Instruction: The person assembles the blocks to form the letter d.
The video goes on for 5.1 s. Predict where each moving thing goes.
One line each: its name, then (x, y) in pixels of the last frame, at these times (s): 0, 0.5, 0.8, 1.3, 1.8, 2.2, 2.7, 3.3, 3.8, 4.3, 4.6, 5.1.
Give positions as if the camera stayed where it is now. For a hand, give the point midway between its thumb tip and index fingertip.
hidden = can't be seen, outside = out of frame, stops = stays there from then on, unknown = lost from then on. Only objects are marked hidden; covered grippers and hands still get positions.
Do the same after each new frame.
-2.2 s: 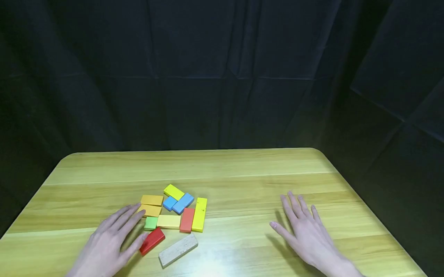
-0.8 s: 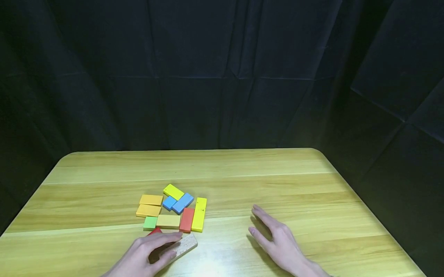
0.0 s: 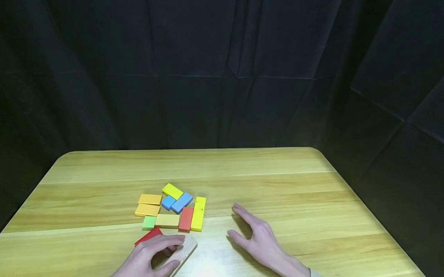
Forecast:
long natural wood block: (180, 253) (182, 258) (182, 259) (182, 259) (183, 261) (187, 262) (193, 260) (203, 260) (217, 260) (229, 258) (236, 257) (244, 254)
long yellow block: (198, 214) (198, 214) (198, 214) (198, 214) (199, 215) (203, 216) (209, 217) (221, 216) (228, 216) (236, 215) (242, 213) (248, 212)
left hand: (193, 245) (196, 251) (196, 254) (193, 252) (193, 255) (194, 254) (199, 256) (209, 257) (223, 256) (235, 254) (241, 252) (250, 246)
right hand: (239, 215) (223, 214) (215, 212) (210, 210) (211, 211) (214, 213) (220, 214) (231, 215) (238, 216) (246, 213) (252, 211) (257, 210)

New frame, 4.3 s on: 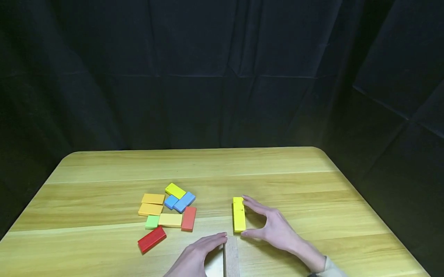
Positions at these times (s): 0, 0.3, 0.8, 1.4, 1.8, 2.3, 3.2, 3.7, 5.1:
long natural wood block: (232, 257) (238, 257) (246, 253) (253, 249) (256, 246) stops
long yellow block: (239, 215) (244, 213) (250, 211) stops
left hand: (237, 253) (244, 252) (252, 245) (258, 242) (261, 239) (261, 239) (262, 240) (261, 240) (213, 218)
right hand: (248, 213) (254, 211) (259, 210) (261, 207) (260, 206) (259, 206) (259, 217) (258, 219) (258, 221)

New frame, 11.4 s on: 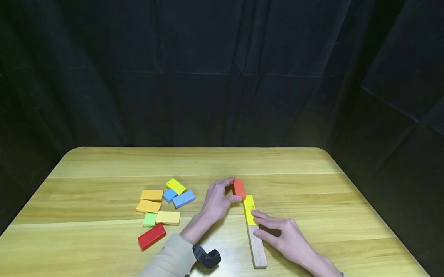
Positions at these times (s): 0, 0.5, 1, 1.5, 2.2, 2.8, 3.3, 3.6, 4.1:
left hand: (245, 184) (249, 180) (251, 182) (251, 181) (250, 180) (249, 180) (241, 186) (232, 196) (220, 208)

